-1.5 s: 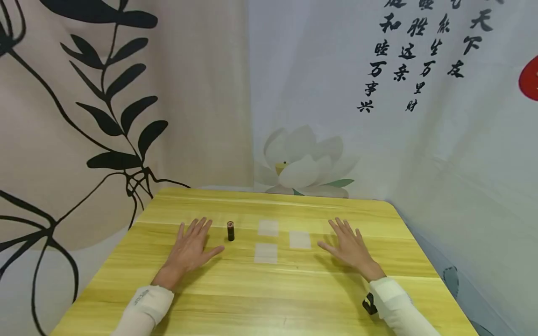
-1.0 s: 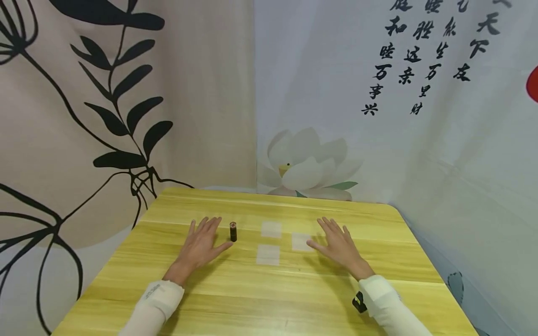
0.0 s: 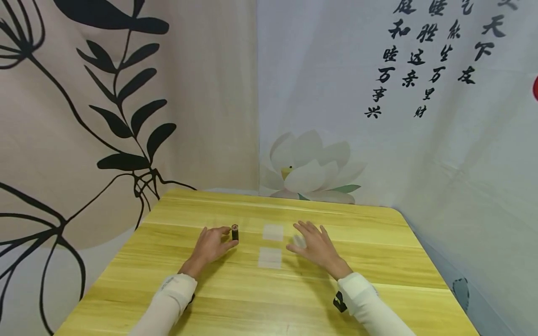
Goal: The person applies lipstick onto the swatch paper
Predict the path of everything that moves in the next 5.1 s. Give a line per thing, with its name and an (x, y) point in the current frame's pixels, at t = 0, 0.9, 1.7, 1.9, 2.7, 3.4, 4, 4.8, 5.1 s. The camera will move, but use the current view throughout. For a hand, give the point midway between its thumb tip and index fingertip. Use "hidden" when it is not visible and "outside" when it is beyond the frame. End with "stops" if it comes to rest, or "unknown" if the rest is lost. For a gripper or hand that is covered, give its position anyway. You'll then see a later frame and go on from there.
black lipstick tube with red tip: (235, 237) (236, 237) (246, 234) (252, 235) (261, 237) (264, 239) stops
dark lipstick cap: (235, 230) (236, 230) (252, 229) (259, 230) (270, 235) (274, 237) stops
left hand: (229, 236) (233, 240) (244, 237) (250, 237) (261, 239) (264, 243) stops
right hand: (286, 236) (276, 238) (271, 234) (267, 233) (265, 235) (267, 238) stops

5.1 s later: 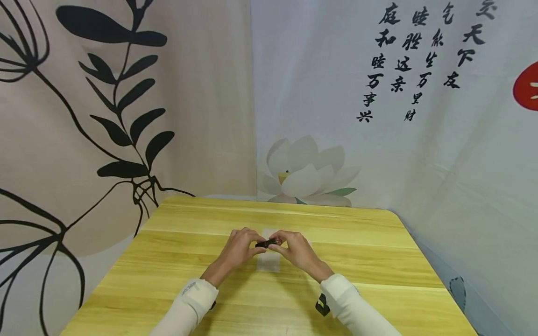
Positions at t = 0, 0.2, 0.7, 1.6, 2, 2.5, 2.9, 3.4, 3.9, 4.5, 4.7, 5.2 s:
dark lipstick cap: (273, 241) (273, 242) (274, 243) (275, 243) (276, 244) (276, 245) (279, 243) (286, 242) (302, 236) (335, 235) (343, 240) (348, 247)
left hand: (262, 247) (262, 248) (263, 248) (264, 248) (264, 248) (260, 249) (258, 248) (257, 247) (255, 248) stops
right hand: (264, 244) (265, 244) (263, 245) (263, 246) (264, 247) (265, 246) (267, 243) (274, 242) (291, 235) (327, 234) (335, 238) (342, 245)

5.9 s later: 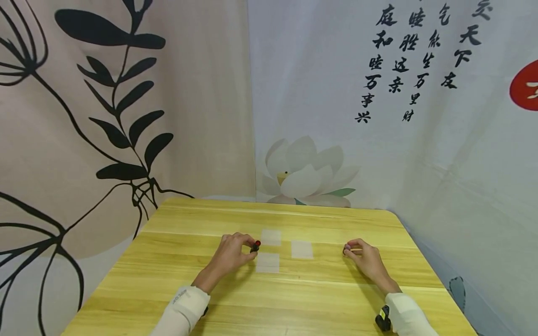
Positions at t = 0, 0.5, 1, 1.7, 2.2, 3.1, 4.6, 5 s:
black lipstick tube with red tip: (255, 246) (255, 246) (261, 241) (272, 236) stops
left hand: (252, 250) (253, 249) (258, 245) (269, 242) (269, 243) (270, 248) stops
right hand: (341, 247) (342, 246) (322, 231) (269, 235) (267, 238) stops

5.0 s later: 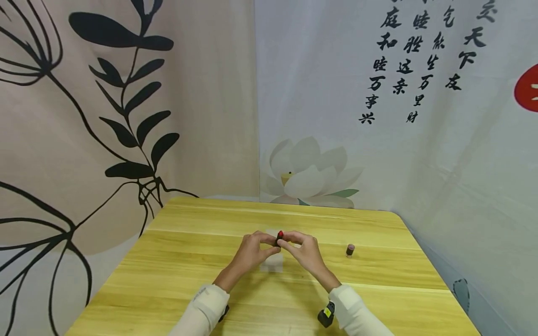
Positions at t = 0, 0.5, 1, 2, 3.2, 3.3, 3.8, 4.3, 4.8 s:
black lipstick tube with red tip: (278, 238) (283, 239) (284, 238) (261, 224) (267, 227) stops
left hand: (276, 246) (279, 247) (280, 247) (255, 226) (262, 226) stops

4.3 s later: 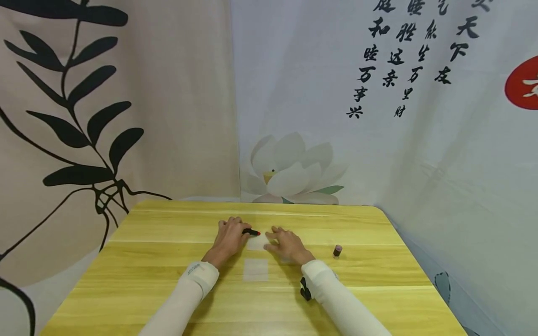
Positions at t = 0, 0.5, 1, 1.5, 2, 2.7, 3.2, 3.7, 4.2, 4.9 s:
black lipstick tube with red tip: (250, 231) (251, 234) (251, 236) (251, 238) (251, 241) (251, 243) (251, 245) (250, 247) (250, 244) (248, 242)
left hand: (246, 231) (246, 233) (245, 235) (245, 238) (245, 241) (245, 242) (245, 245) (244, 247) (244, 244) (242, 242)

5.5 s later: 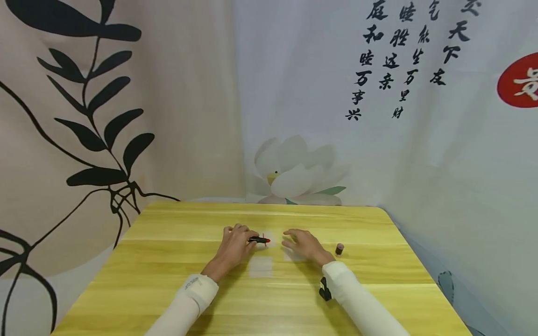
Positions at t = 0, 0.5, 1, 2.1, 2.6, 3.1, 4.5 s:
black lipstick tube with red tip: (260, 240) (278, 241) (286, 241) (287, 241) (287, 243) (288, 244) (287, 252)
left hand: (253, 240) (272, 241) (280, 241) (281, 241) (281, 243) (282, 244) (281, 252)
right hand: (278, 237) (297, 246) stops

